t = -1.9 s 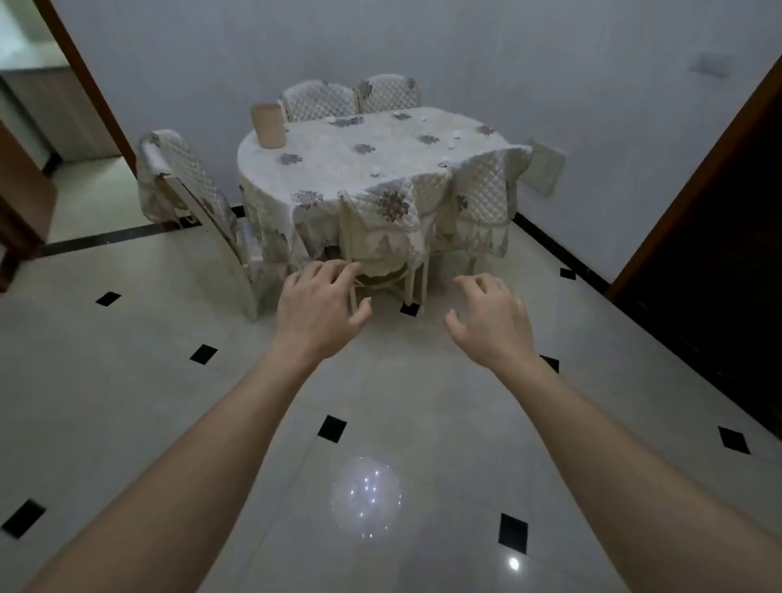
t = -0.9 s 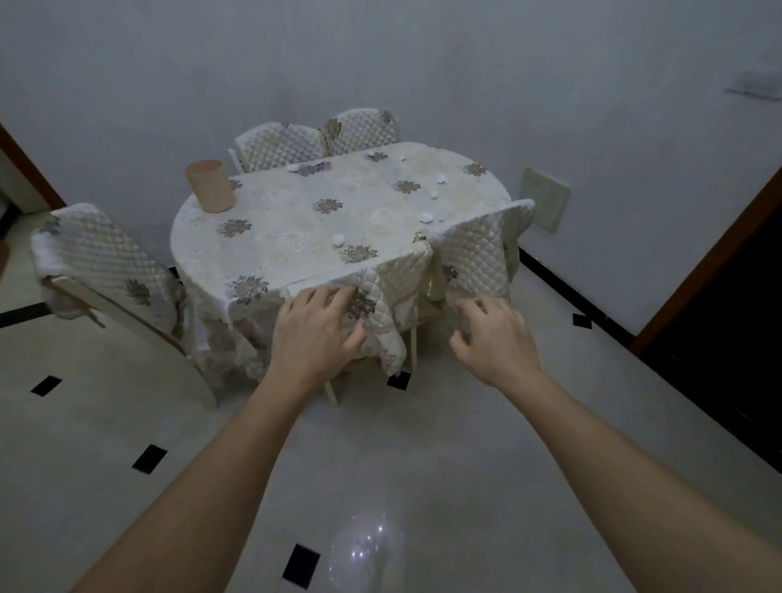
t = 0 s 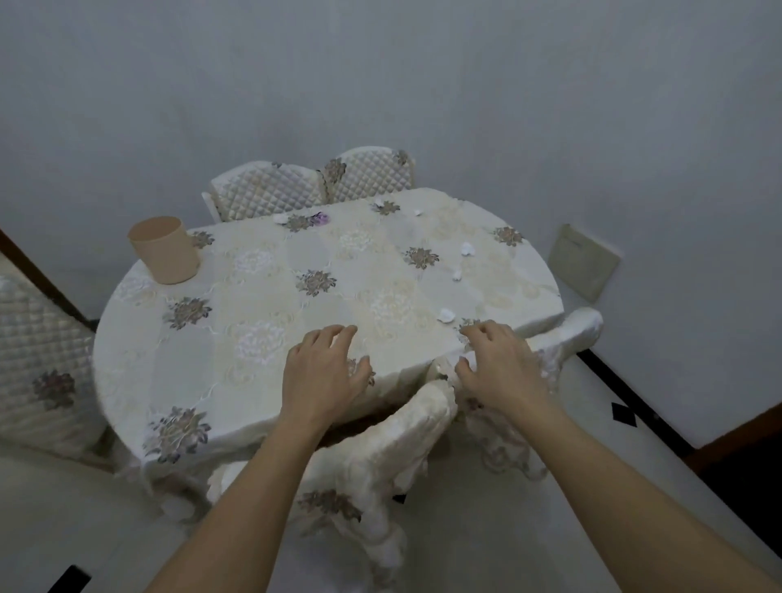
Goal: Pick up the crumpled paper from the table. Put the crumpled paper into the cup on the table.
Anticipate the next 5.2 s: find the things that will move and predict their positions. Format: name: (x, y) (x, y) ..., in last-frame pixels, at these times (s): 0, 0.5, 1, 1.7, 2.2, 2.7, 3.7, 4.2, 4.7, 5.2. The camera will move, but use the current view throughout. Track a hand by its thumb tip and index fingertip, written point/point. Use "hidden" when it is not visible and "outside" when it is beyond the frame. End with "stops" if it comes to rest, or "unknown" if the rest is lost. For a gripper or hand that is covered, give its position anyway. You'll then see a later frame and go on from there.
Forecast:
crumpled white paper ball: (322, 351) (322, 351) (322, 351) (334, 348) (362, 329) (370, 281) (187, 462) outside outside outside
crumpled white paper ball: (446, 315) (446, 315) (445, 316) (444, 316) (440, 309) (440, 259) (269, 363) (95, 493) outside outside
left hand: (362, 361)/(351, 335) (341, 321)/(329, 305) (329, 332)/(315, 322) (340, 349)/(335, 341) (367, 326)/(365, 325) (380, 277)/(371, 273) (206, 444)/(188, 447) outside outside outside
right hand: (462, 362)/(465, 335) (444, 319)/(443, 303) (431, 311)/(428, 299) (440, 322)/(447, 309) (439, 310)/(442, 309) (435, 260)/(436, 257) (262, 373)/(264, 370) (88, 509)/(115, 499) outside outside

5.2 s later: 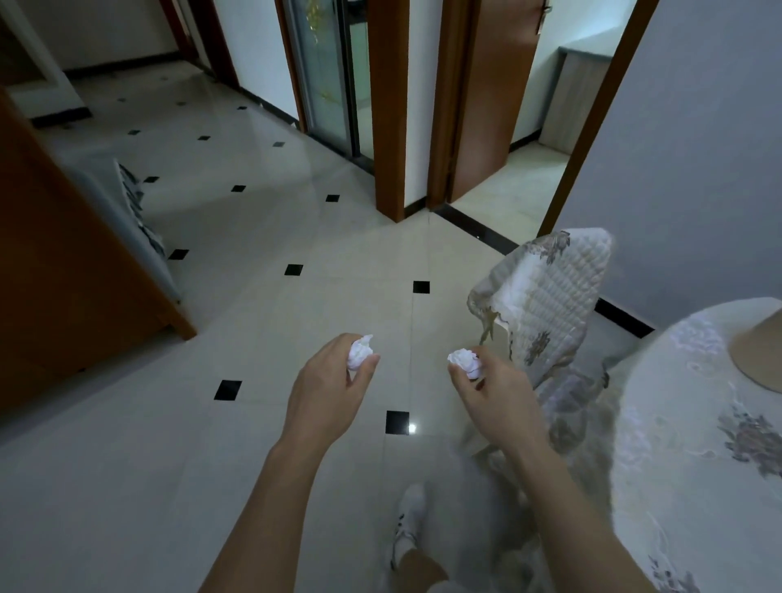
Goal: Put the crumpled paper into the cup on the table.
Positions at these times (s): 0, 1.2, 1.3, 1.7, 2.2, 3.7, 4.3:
crumpled white paper ball: (359, 353) (445, 141) (454, 135) (506, 128) (622, 109) outside outside
crumpled white paper ball: (464, 363) (488, 161) (494, 156) (544, 152) (656, 134) outside outside
left hand: (371, 358)/(369, 357) (448, 130)/(450, 131) (457, 124)/(460, 124) (508, 119)/(512, 118) (625, 102)/(630, 102) outside outside
right hand: (455, 366)/(459, 369) (478, 145)/(480, 147) (485, 139)/(487, 142) (536, 137)/(537, 141) (651, 117)/(649, 126) outside outside

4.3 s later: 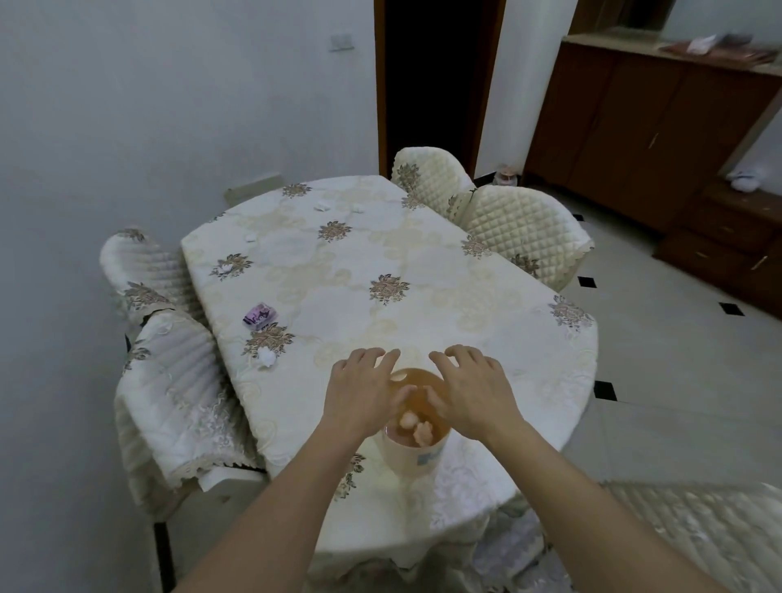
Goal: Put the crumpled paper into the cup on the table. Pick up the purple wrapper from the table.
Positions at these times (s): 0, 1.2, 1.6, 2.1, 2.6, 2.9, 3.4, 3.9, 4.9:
left hand: (414, 384)/(394, 351) (30, 589)/outside outside outside outside outside (161, 231)/(172, 220) (230, 278)/(248, 275) (252, 319)/(254, 315)
right hand: (430, 388)/(436, 363) (162, 501)/(157, 457) (58, 559)/(53, 513) outside (10, 354)/(22, 335) (38, 294)/(43, 276) (190, 253)/(207, 242) (258, 301)/(281, 293) (255, 362)/(266, 363)

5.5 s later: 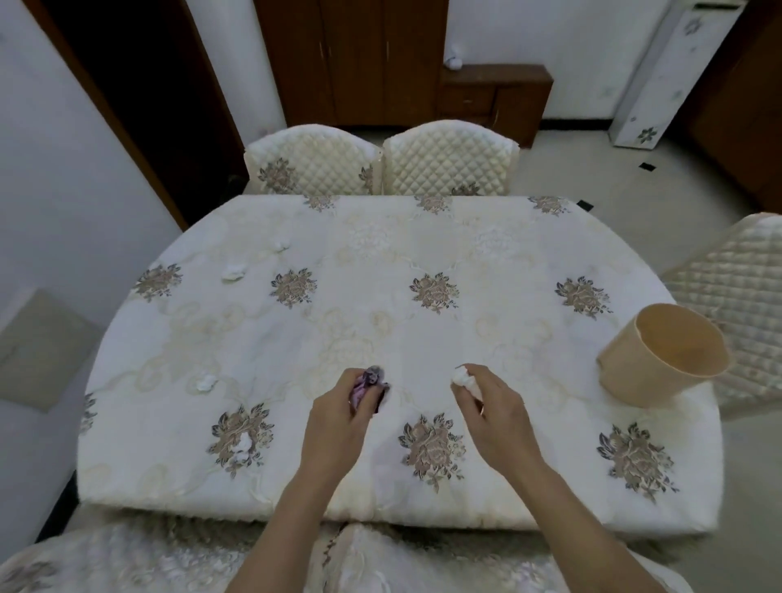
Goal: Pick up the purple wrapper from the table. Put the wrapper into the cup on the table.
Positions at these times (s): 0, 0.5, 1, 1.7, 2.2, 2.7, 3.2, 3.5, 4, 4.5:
purple wrapper: (369, 386) (441, 374) (665, 506) outside outside outside outside outside (694, 329) (642, 368)
crumpled white paper wad: (466, 380) (557, 397) outside outside outside outside outside outside outside (729, 307)
left hand: (379, 388)/(377, 389) (450, 379)/(432, 400) (694, 530)/(656, 537) outside outside outside outside outside outside (730, 331)/(689, 330)
right hand: (458, 387)/(456, 376) (535, 394)/(536, 396) outside outside outside outside outside outside outside (741, 314)/(702, 298)

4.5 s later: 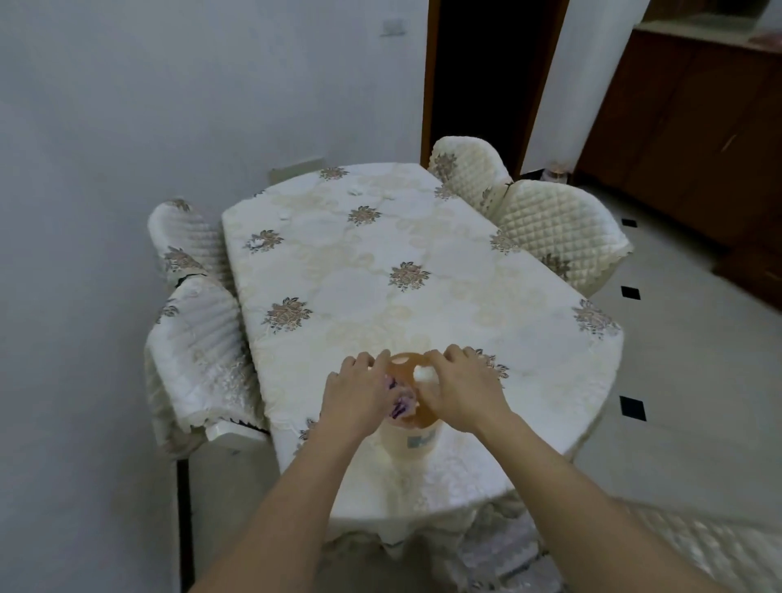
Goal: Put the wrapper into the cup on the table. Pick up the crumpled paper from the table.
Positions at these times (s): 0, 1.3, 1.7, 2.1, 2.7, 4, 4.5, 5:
left hand: (401, 382)/(385, 353) (665, 438)/(652, 390) outside outside outside outside outside (724, 142)/(703, 135)
right hand: (420, 382)/(429, 359) (718, 460)/(732, 430) outside outside outside outside outside (741, 145)/(729, 136)

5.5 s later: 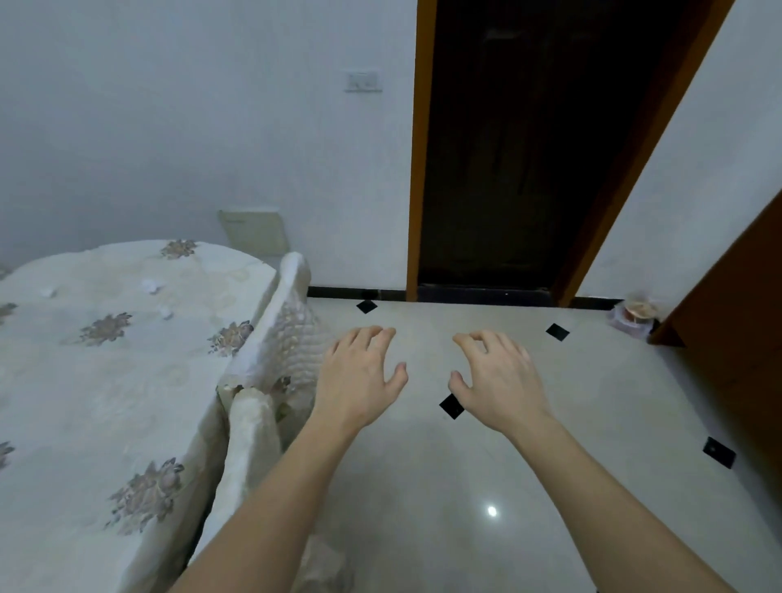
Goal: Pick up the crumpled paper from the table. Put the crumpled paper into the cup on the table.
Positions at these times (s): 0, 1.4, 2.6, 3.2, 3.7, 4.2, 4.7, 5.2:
small crumpled paper scrap: (166, 313) (166, 313) (166, 313) (166, 313) (160, 313) (159, 300) (140, 254) (153, 233)
crumpled white paper piece: (152, 286) (152, 286) (152, 286) (152, 286) (147, 289) (147, 282) (110, 223) (116, 211)
left hand: (402, 362)/(388, 333) (307, 189)/(293, 187) (155, 232)/(139, 248) (158, 278)/(148, 293) (165, 301)/(154, 309) (156, 292)/(163, 297) (140, 244)/(138, 246) (154, 222)/(152, 224)
right hand: (455, 372)/(459, 339) (336, 186)/(331, 182) (163, 223)/(148, 227) (150, 252)/(133, 261) (151, 281)/(132, 287) (148, 273)/(141, 277) (114, 217)/(107, 221) (123, 205)/(114, 211)

